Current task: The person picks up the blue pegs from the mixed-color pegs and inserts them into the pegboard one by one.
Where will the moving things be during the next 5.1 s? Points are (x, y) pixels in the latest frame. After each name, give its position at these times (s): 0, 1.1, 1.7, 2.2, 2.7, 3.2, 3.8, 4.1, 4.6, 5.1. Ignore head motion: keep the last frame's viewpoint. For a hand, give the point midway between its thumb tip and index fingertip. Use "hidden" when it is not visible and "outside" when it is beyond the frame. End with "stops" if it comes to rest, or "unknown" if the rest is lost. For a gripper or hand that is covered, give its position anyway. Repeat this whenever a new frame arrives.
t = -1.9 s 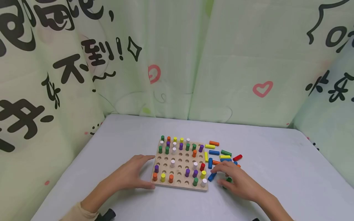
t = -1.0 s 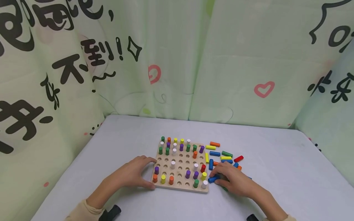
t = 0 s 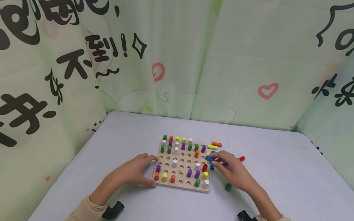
blue wooden peg: (211, 159) (188, 152) (178, 153) (173, 153) (165, 155) (163, 156) stops
right hand: (213, 159) (192, 153) (185, 152) (179, 152) (172, 153) (169, 153) (169, 153) (173, 155) (184, 162) (196, 165)

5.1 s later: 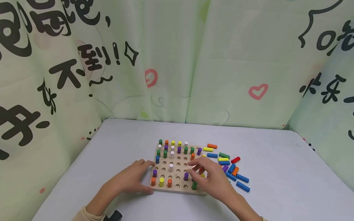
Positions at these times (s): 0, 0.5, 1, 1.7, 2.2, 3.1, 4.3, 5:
blue wooden peg: (208, 166) (208, 166) (208, 166) (208, 166) (208, 166) (209, 169) (203, 159) (190, 155)
right hand: (192, 167) (204, 165) (209, 165) (211, 165) (211, 165) (212, 169) (208, 159) (195, 156)

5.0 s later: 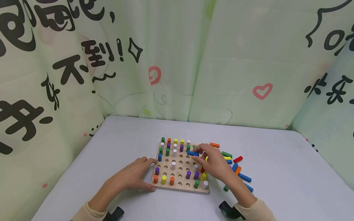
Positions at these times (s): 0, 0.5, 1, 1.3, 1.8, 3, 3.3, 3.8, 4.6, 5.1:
blue wooden peg: (193, 153) (185, 154) (179, 156) (176, 156) (171, 157) (167, 159) stops
right hand: (197, 155) (190, 154) (184, 155) (182, 155) (177, 155) (174, 155) (178, 156) (189, 155) (207, 154) (214, 152)

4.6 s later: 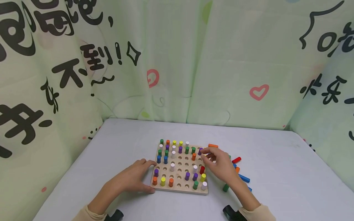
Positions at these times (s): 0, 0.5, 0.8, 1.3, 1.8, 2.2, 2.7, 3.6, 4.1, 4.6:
blue wooden peg: (213, 155) (213, 155) (213, 155) (213, 156) (213, 156) (212, 156) (211, 155) (207, 152) (199, 149) (192, 149)
right hand: (205, 154) (212, 152) (215, 152) (217, 154) (217, 155) (217, 155) (216, 155) (213, 150) (205, 148) (198, 150)

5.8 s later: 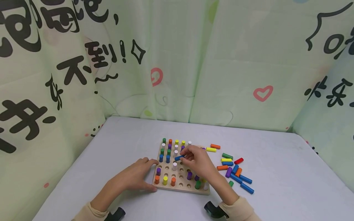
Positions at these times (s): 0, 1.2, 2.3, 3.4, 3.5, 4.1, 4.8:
right hand: (186, 157) (181, 156) (203, 161) (230, 165) (231, 164) stops

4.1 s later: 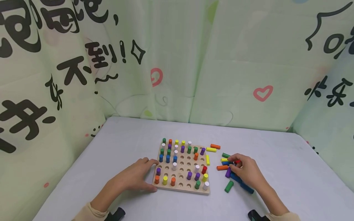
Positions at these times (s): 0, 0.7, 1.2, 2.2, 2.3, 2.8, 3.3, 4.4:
blue wooden peg: (227, 163) (228, 164) (225, 161) (213, 157) (211, 157) (203, 155) (196, 156) (185, 161)
right hand: (232, 163) (232, 163) (229, 162) (218, 157) (217, 157) (209, 156) (202, 156) (190, 159)

